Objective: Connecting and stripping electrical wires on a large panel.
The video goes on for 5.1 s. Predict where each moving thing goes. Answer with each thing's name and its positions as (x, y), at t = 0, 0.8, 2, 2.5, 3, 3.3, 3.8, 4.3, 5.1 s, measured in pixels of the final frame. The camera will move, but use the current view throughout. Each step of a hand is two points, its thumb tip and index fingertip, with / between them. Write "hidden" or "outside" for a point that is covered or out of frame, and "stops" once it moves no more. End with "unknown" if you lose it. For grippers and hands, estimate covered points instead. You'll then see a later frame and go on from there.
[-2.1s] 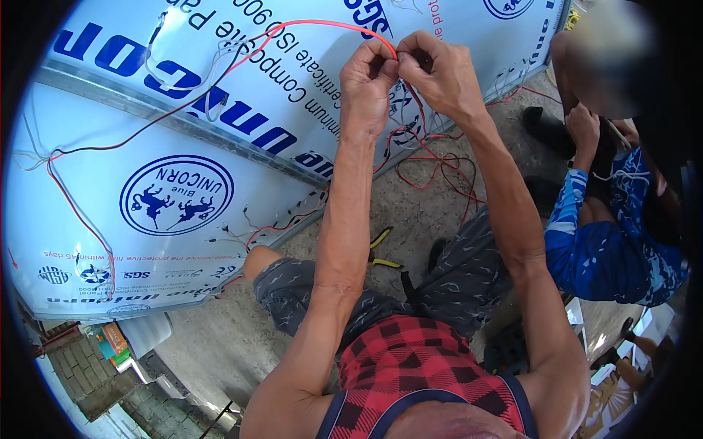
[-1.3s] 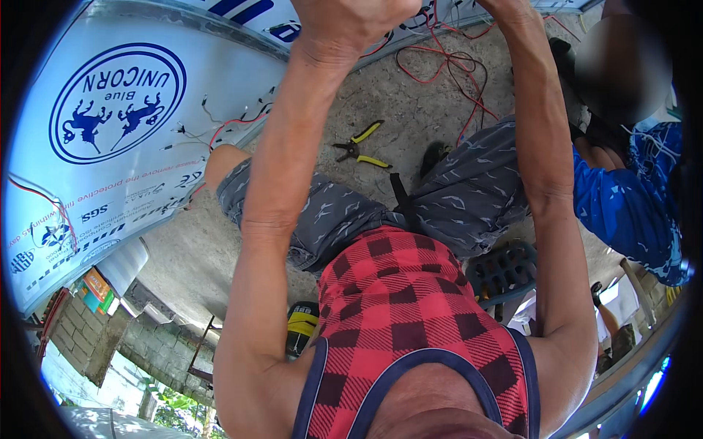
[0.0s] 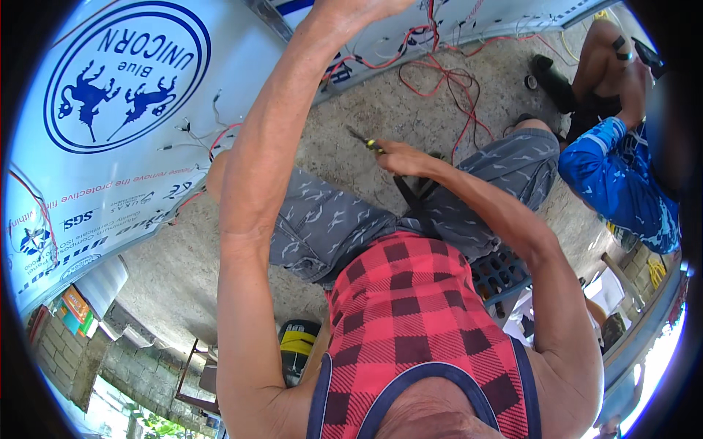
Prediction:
yellow-handled wire stripper: (370, 144) (436, 51) (421, 55) (422, 59) (426, 55) (428, 54) (427, 53) (432, 53) (435, 58)
red and black wire: (432, 16) outside (412, 8) (414, 8) (418, 3) (420, 10) (423, 13) (426, 15) (427, 9)
left hand: outside outside (408, 12)/(407, 3) (408, 12)/(409, 4) (425, 3)/(414, 0) (418, 3)/(404, 0) outside/(425, 0) outside/(427, 1) outside
right hand: (381, 166)/(378, 156) (473, 71)/(434, 69) (451, 74)/(423, 78) (443, 74)/(435, 84) (441, 74)/(449, 76) (442, 73)/(453, 75) (463, 77)/(444, 83) (479, 71)/(450, 89) (477, 84)/(443, 82)

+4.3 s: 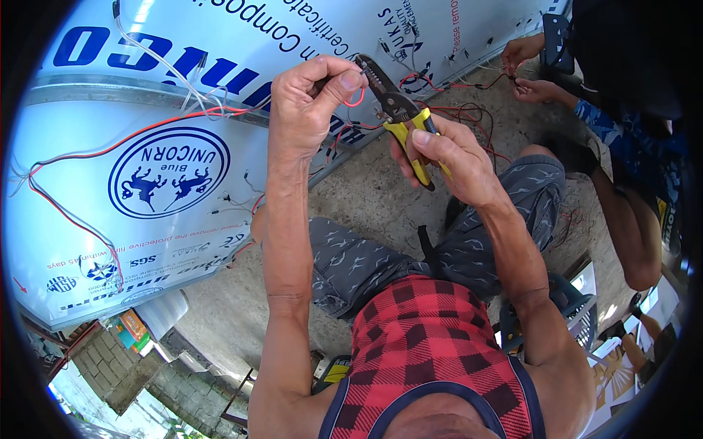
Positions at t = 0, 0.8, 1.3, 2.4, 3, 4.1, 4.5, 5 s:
yellow-handled wire stripper: (401, 112) (410, 113) (405, 111) (418, 102) (420, 104) (431, 126) (413, 186) (415, 187)
red and black wire: (362, 92) (369, 81) (373, 65) (392, 62) (397, 60) (387, 61) (390, 65) (414, 49)
left hand: (358, 76)/(361, 77) (364, 58)/(363, 59) (365, 47)/(359, 41) (383, 66)/(379, 63) (383, 70)/(380, 67) (382, 62)/(377, 62) (377, 74)/(383, 70) (392, 49)/(413, 42)
right hand: (418, 132)/(406, 152) (427, 141)/(407, 143) (416, 141)/(399, 138) (429, 130)/(412, 129) (424, 132)/(432, 134) (436, 152)/(430, 131) (412, 201)/(420, 188) (422, 50)/(413, 23)

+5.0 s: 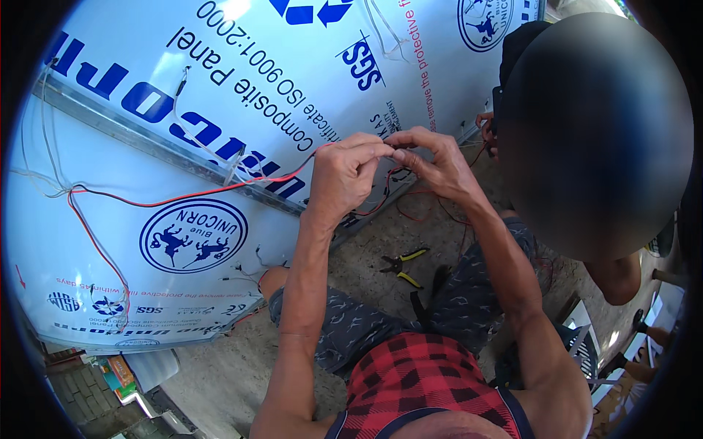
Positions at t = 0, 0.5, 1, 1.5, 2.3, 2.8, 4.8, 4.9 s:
red and black wire: (392, 154) (376, 134) (377, 130) (379, 120) (373, 112) (373, 109) (397, 82) (400, 79)
thin white wire lead: (387, 38) (387, 38) (375, 72) (383, 78) (378, 74) (384, 69) (390, 53) (394, 51)
left hand: (376, 155)/(391, 149) (366, 138)/(365, 125) (368, 129)/(356, 104) (377, 99)/(361, 82) (368, 95)/(361, 91) (369, 91)/(366, 90) (400, 81)/(401, 68) (402, 78)/(401, 68)
right hand: (398, 154)/(391, 132) (412, 77)/(409, 61) (378, 92)/(371, 87) (380, 97)/(373, 94) (388, 107)/(381, 90) (389, 100)/(384, 92) (408, 79)/(409, 75) (413, 74)/(413, 72)

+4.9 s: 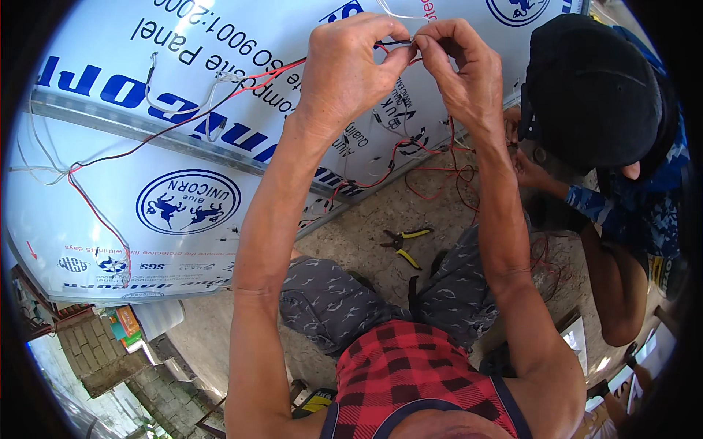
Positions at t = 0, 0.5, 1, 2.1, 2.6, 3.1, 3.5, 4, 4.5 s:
red and black wire: (404, 44) (408, 44) (408, 55) (399, 47) (397, 54) (396, 54) (396, 53) (391, 52) (398, 49)
thin white wire lead: (384, 10) (387, 13) (388, 15) (381, 8) outside outside outside outside outside
left hand: (408, 44)/(406, 32) (407, 50)/(403, 40) (402, 48)/(405, 38) (391, 44)/(396, 37) (387, 55)/(390, 50) (383, 53)/(387, 48) (388, 48)/(387, 38) (386, 44)/(386, 41) (390, 45)/(391, 38)
right hand: (421, 40)/(423, 37) (422, 38)/(422, 39) (417, 42)/(410, 47) (409, 49)/(401, 51) (407, 62)/(408, 49) (404, 61)/(408, 49) (404, 56)/(407, 47) (394, 53)/(399, 46) (407, 55)/(408, 44)

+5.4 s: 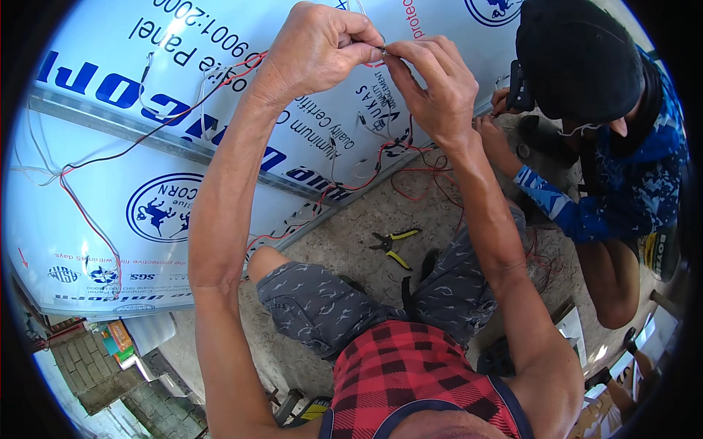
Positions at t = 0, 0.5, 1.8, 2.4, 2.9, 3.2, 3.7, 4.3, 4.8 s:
red and black wire: (382, 54) (383, 53) (384, 60) (387, 57) (389, 60) (388, 54) (384, 58) (375, 69) (372, 59)
thin white wire lead: (360, 8) hidden (386, 36) hidden hidden hidden hidden (374, 36) (366, 32)
left hand: (374, 50)/(377, 44) (375, 51)/(378, 48) (376, 51)/(379, 47) (375, 50)/(379, 46) (382, 48)/(385, 47) (379, 51)/(380, 46) (375, 50)/(379, 44) (365, 58)/(372, 50) (362, 86)/(359, 76)
right hand: (392, 60)/(394, 47) (392, 58)/(397, 49) (389, 63)/(390, 55) (397, 56)/(392, 58) (395, 61)/(397, 53) (396, 60)/(399, 50) (390, 63)/(392, 50) (392, 61)/(376, 70) (396, 57)/(379, 63)

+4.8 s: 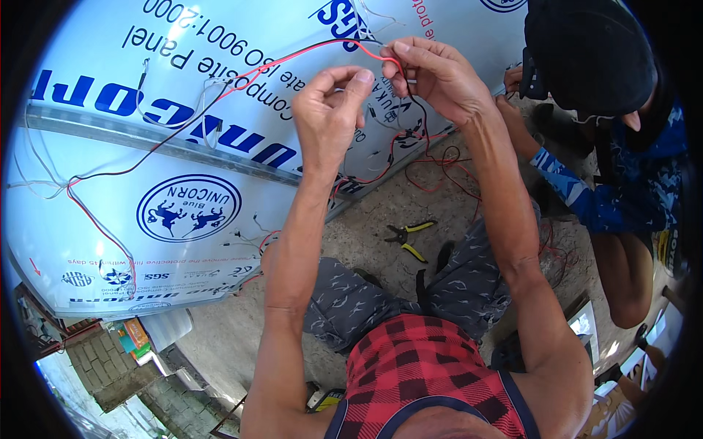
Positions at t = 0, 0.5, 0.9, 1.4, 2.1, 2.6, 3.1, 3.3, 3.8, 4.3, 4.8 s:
red and black wire: (376, 50) (381, 53) (390, 41) (388, 39) (385, 24) (384, 25) (384, 34) (382, 37) (389, 49) stops
thin white wire lead: (368, 22) (369, 24) (378, 18) (377, 16) (393, 2) outside (374, 8) (374, 8) (376, 15) (377, 13) hidden
left hand: (368, 78)/(364, 68) (374, 57)/(372, 50) (383, 42)/(381, 37) (379, 45)/(374, 41) (374, 25)/(382, 10) (378, 22)/(376, 15) (375, 30)/(375, 24) (374, 32)/(376, 25) (374, 35)/(379, 31) (373, 36)/(376, 31) (385, 31)/(383, 22)
right hand: (401, 47)/(384, 54) (397, 48)/(386, 51) (403, 42)/(396, 41) (394, 40)/(397, 39) (392, 25)/(401, 24) (392, 23)/(392, 19) (390, 36)/(389, 29) (389, 38)/(388, 32) (417, 22)/(426, 2) (403, 24)/(395, 29) (393, 35)/(380, 38)

